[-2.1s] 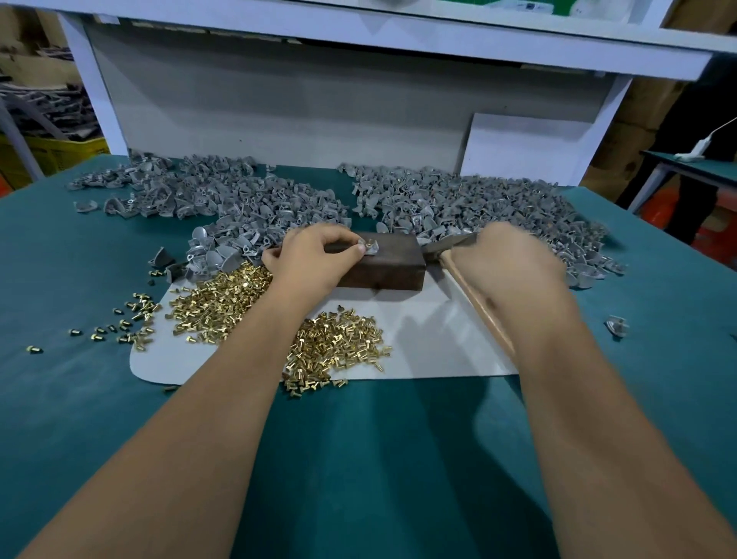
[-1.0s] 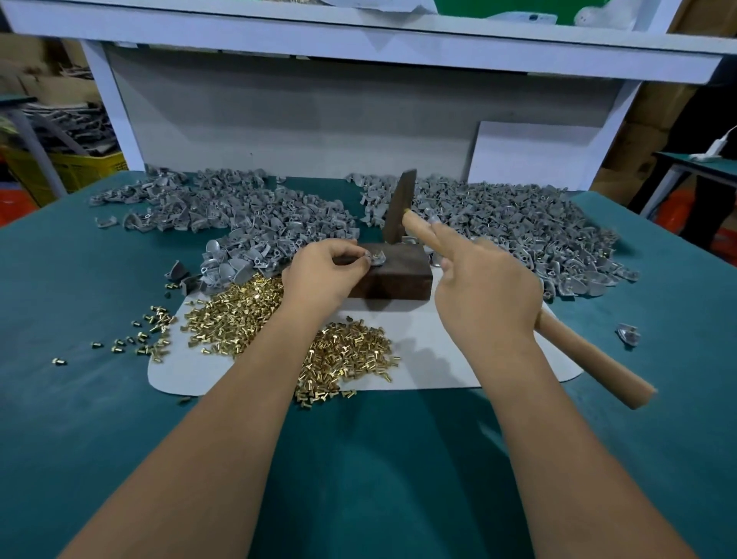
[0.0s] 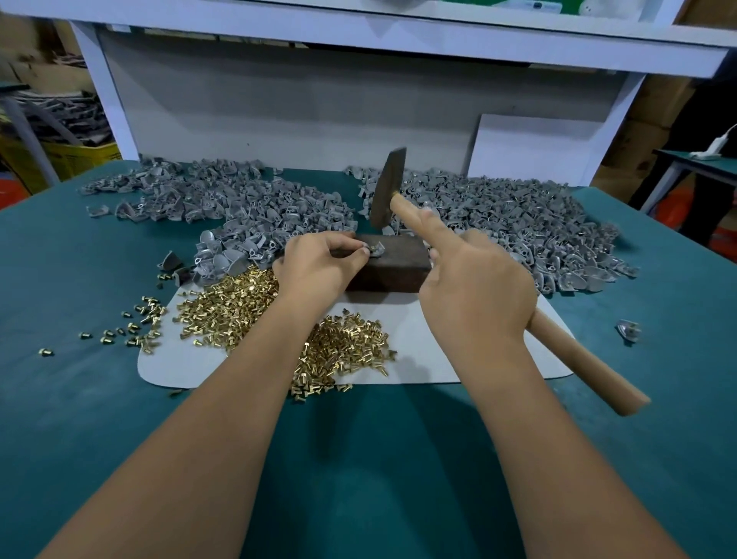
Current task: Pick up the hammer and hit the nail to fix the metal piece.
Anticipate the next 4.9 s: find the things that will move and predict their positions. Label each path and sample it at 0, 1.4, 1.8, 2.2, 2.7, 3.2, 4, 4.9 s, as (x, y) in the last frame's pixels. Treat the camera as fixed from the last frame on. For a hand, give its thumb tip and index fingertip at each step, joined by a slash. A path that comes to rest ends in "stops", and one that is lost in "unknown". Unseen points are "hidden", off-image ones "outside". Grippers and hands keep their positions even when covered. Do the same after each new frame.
wooden-handled hammer: (489, 284) (492, 283) (492, 295) (488, 294) (491, 291) (516, 305) (512, 333) (512, 333)
right hand: (442, 256)/(429, 199) (448, 258)/(436, 196) (443, 262)/(427, 202) (438, 263)/(420, 203) (445, 263)/(438, 201) (489, 275)/(482, 239) (391, 230)/(404, 264) (381, 244)/(382, 245)

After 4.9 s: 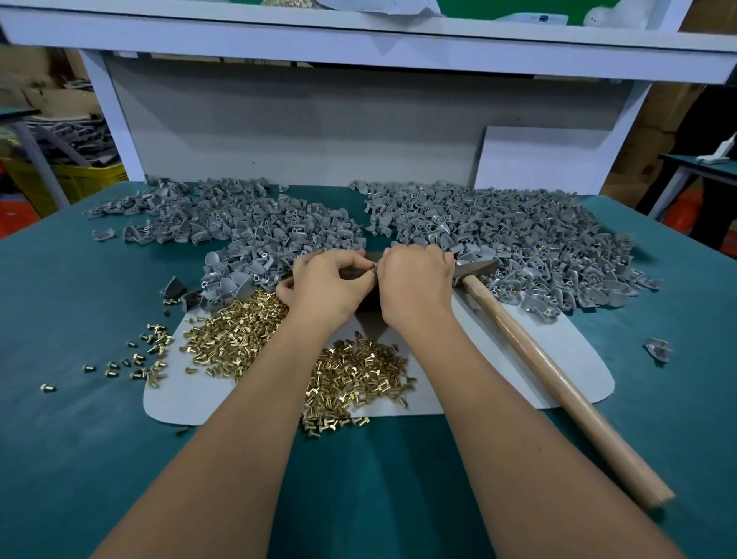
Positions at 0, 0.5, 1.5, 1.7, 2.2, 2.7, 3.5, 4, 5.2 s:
wooden-handled hammer: (532, 355) (525, 346) (529, 301) (525, 309) (521, 310) (527, 311) (541, 360) stops
left hand: (375, 263)/(376, 270) (377, 262)/(379, 269) (381, 267)/(383, 273) (382, 268)/(389, 269) (379, 264)/(380, 270) (377, 259)/(377, 264) (378, 263)/(382, 265) (371, 255)/(384, 259) (338, 250)/(362, 245)
right hand: (392, 263)/(393, 264) (476, 248)/(479, 270) (463, 252)/(447, 199) (450, 269)/(422, 223) (454, 254)/(429, 204) (476, 260)/(457, 217) (441, 273)/(438, 255) (388, 264)/(393, 262) (430, 254)/(417, 248)

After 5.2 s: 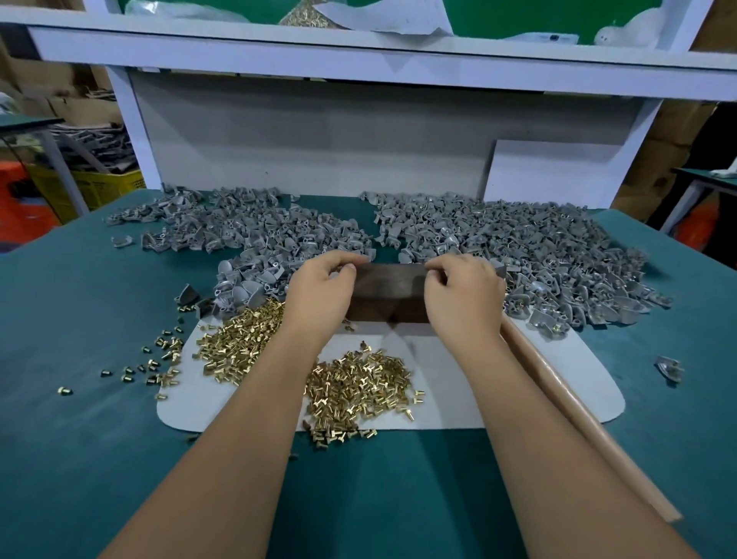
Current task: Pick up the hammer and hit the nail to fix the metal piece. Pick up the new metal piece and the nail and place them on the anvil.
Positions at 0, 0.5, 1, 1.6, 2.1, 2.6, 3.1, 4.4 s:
left hand: (347, 261)/(371, 256) (359, 272)/(374, 266) (355, 269)/(374, 267) (355, 271)/(373, 269) (356, 272)/(374, 271) (354, 270)/(373, 269) (356, 272)/(374, 269) (269, 288)/(293, 264)
right hand: (438, 266)/(425, 260) (393, 236)/(363, 226) (391, 232)/(378, 215) (395, 244)/(394, 244) (399, 219)/(388, 207) (423, 236)/(426, 230) (458, 260)/(452, 268) (313, 337)/(307, 340)

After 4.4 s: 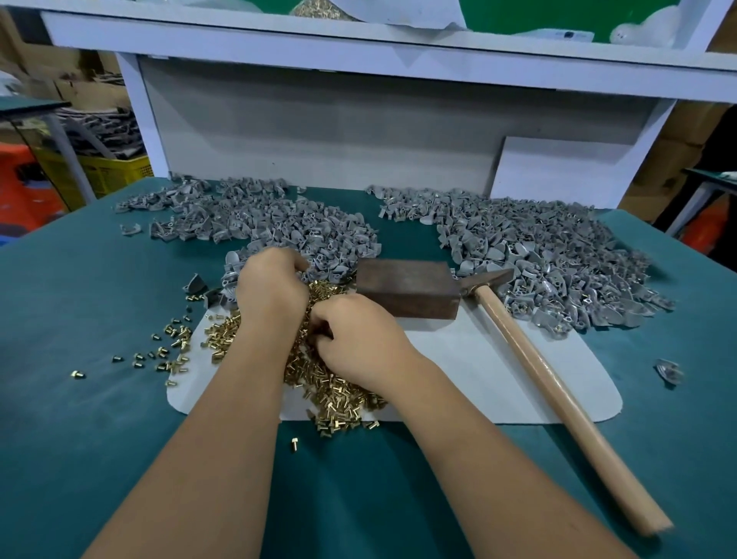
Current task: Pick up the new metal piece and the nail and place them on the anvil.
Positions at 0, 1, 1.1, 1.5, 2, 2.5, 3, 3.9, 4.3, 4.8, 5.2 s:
small grey metal piece: hidden (313, 249) (317, 247) (325, 247) (328, 248) (383, 257) (397, 278) (391, 275) stops
small brass nail: hidden hidden hidden (335, 286) (383, 264) (406, 258) (415, 260) (406, 265) (400, 267) (392, 271) (391, 272)
left hand: (277, 281)/(300, 258) (324, 252)/(324, 244) (327, 250)/(325, 242) (326, 248)/(327, 241) (327, 245)/(332, 242) (375, 255)/(384, 241) (379, 260)/(385, 261) (386, 270)/(394, 260) (384, 271)/(393, 267) stops
right hand: (319, 331)/(314, 333) (313, 351)/(302, 347) (312, 351)/(302, 341) (343, 296)/(328, 285) (384, 265)/(381, 258) (406, 253)/(408, 255) (416, 262)/(413, 252) (409, 270)/(405, 248) (402, 273)/(396, 252) (399, 271)/(391, 226) (403, 270)/(374, 217)

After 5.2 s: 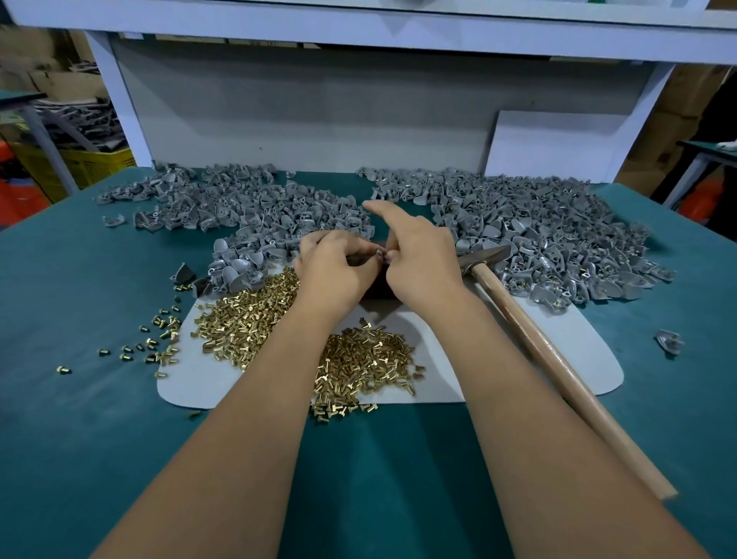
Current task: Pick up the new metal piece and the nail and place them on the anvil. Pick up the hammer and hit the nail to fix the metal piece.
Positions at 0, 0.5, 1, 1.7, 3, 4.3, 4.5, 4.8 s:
wooden-handled hammer: (545, 350) (545, 350) (545, 350) (545, 350) (545, 350) (549, 286) (525, 286) (519, 286)
right hand: (397, 250)/(365, 196) (418, 256)/(397, 239) (387, 247)/(384, 252) (388, 245)/(383, 251) (387, 245)/(388, 252) (501, 233)/(499, 214) (457, 242)/(447, 195) (465, 248)/(446, 193)

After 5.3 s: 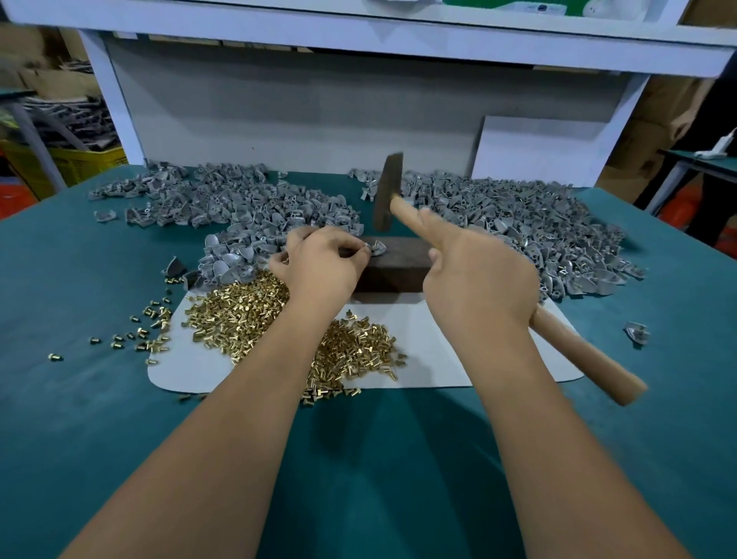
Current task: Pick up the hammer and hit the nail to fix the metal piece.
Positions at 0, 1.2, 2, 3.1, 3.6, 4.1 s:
wooden-handled hammer: (493, 286) (470, 296) (472, 293) (461, 278) (471, 298) (498, 275)
right hand: (444, 247)/(427, 193) (438, 268)/(439, 273) (379, 237)/(376, 239) (381, 244)/(373, 247) (433, 267)/(442, 274) (445, 235)/(432, 195)

